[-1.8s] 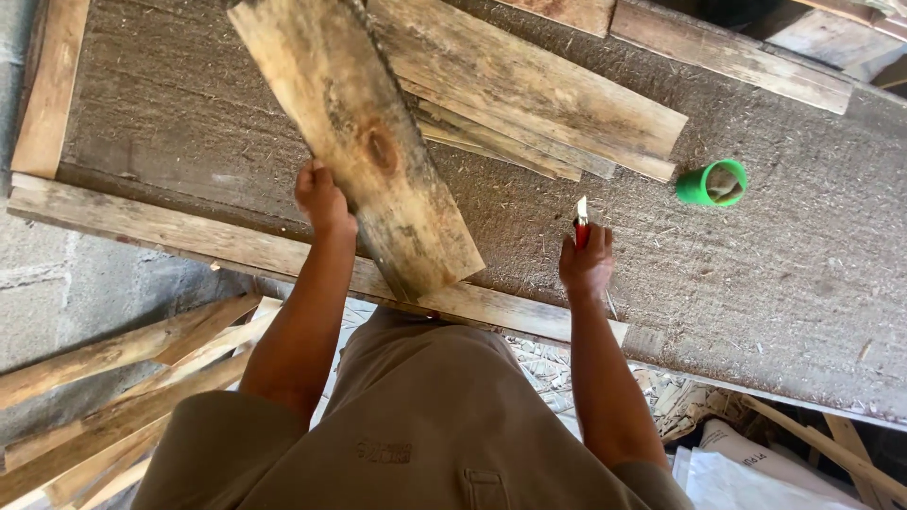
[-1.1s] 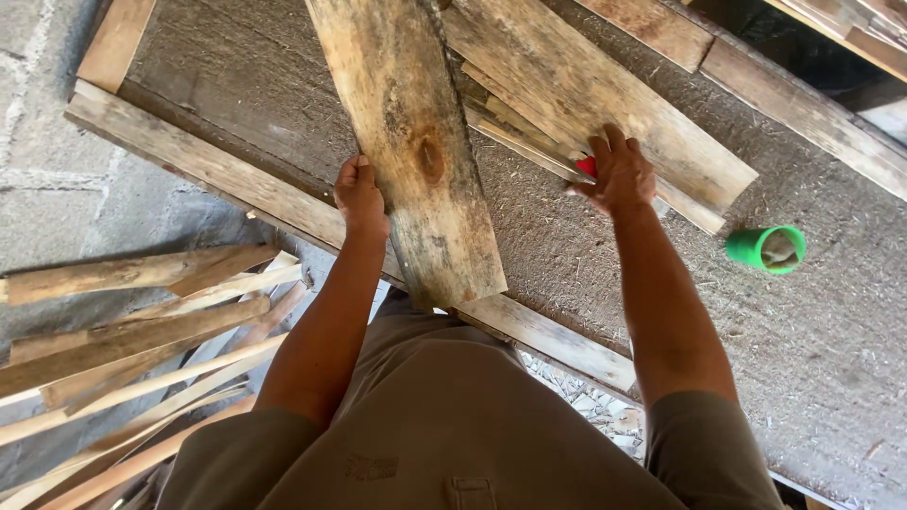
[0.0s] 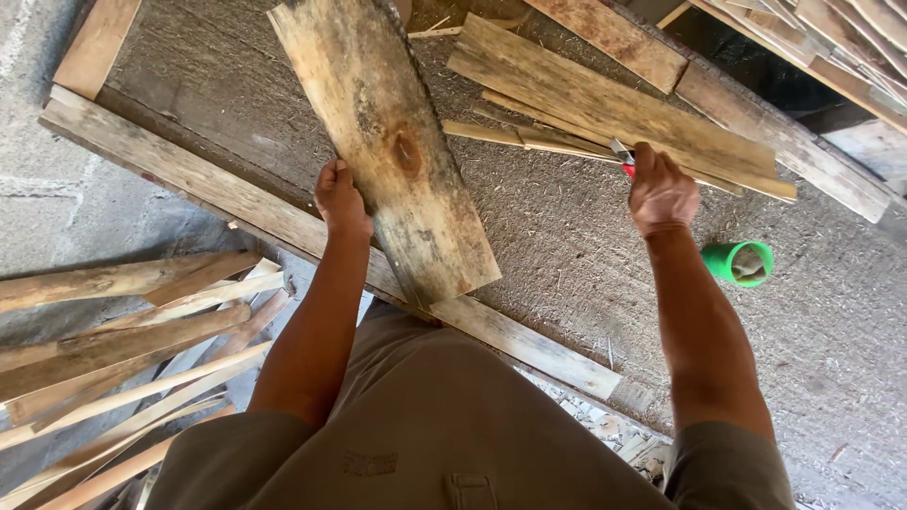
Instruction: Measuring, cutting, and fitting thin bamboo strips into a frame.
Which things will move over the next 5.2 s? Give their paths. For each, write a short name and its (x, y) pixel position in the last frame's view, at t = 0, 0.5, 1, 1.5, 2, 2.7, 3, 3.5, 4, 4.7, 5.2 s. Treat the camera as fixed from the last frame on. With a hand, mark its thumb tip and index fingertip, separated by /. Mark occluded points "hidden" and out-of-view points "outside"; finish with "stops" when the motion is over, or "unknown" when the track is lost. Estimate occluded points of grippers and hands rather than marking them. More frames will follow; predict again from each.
wide thin wood sheet with a knot: (387, 146) (431, 150) (508, 165) (517, 157) (523, 162) (528, 154) (521, 156) (513, 155) (519, 152) (522, 150) (525, 146)
red utility knife: (628, 164) (724, 186) (817, 225) (820, 234) (769, 245) (549, 271) (540, 275) stops
stack of thin wood sheets and strips: (609, 116) (692, 136) (760, 163) stops
left hand: (341, 161)/(348, 156) (380, 157)/(385, 157) (464, 153)/(469, 154) (474, 150)/(477, 142) (455, 203)/(447, 192) (439, 232)/(438, 224) (450, 236)/(440, 223) (444, 242)/(437, 223) (436, 265)/(438, 229) (438, 284)/(441, 221) (445, 289)/(434, 225)
right hand: (643, 147)/(642, 162) (748, 169)/(736, 185) (829, 223)/(827, 228) (819, 242)/(836, 240) (763, 244)/(777, 249) (535, 268)/(546, 266) (525, 271)/(536, 271) (513, 275)/(526, 276) (519, 273)/(529, 271) stops

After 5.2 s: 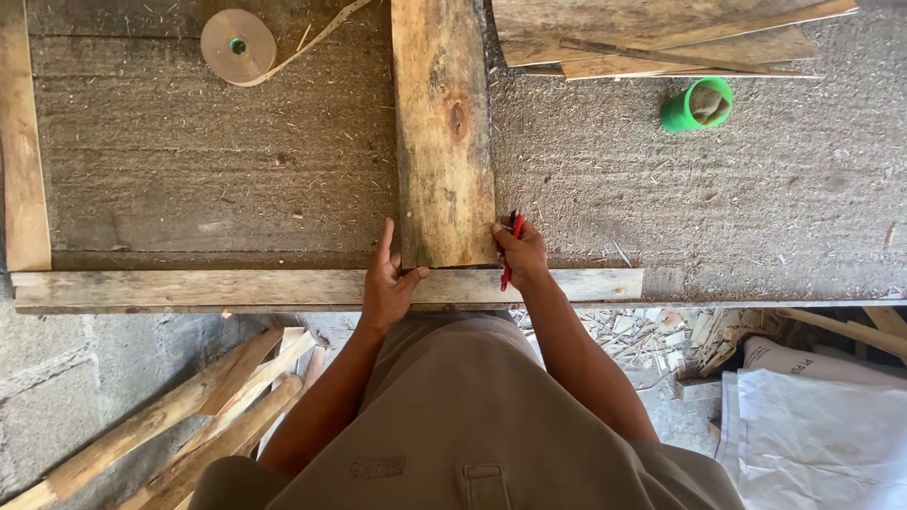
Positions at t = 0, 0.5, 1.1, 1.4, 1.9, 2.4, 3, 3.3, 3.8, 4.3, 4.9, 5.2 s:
wide thin wood sheet with a knot: (444, 113) (435, 118) (435, 124) (428, 121) (410, 124) stops
red utility knife: (516, 229) (507, 230) (498, 235) (508, 221) (441, 104) (427, 37) stops
left hand: (430, 272)/(393, 219) (413, 261)/(378, 217) (396, 251)/(376, 215) (396, 237)/(380, 207) (424, 214)/(419, 142) (416, 227)/(421, 148) (421, 223)/(425, 146) stops
right hand: (495, 226)/(500, 222) (486, 234)/(493, 224) (479, 242)/(492, 231) (488, 223)/(500, 215) (440, 123)/(445, 90) (433, 59)/(430, 25) (450, 71)/(436, 19) (448, 68)/(433, 33) (448, 78)/(437, 24) stops

